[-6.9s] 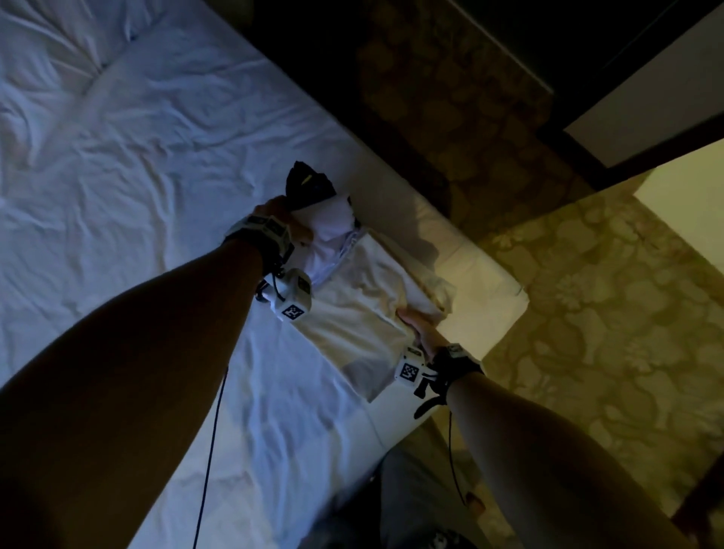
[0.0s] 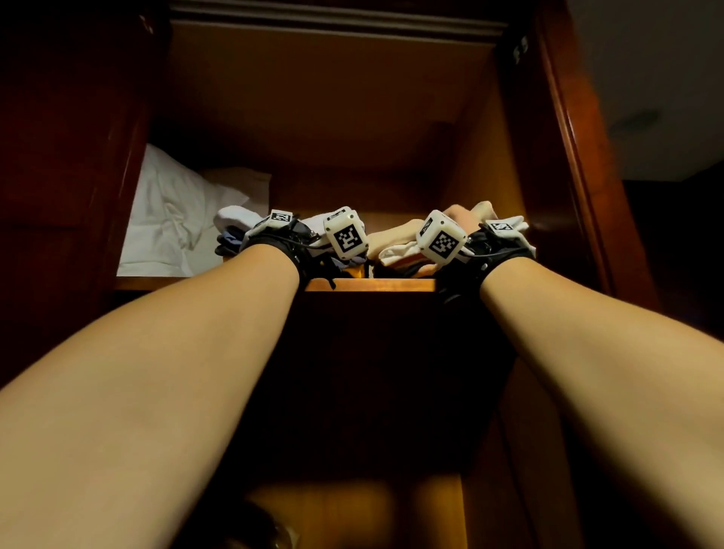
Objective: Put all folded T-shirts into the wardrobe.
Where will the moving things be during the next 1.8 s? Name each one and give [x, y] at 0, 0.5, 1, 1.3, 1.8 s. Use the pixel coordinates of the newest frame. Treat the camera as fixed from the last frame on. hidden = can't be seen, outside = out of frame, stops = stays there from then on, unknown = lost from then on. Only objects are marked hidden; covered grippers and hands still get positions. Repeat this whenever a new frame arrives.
folded cream T-shirt stack: hidden hidden [451, 245] [435, 245] [418, 257]

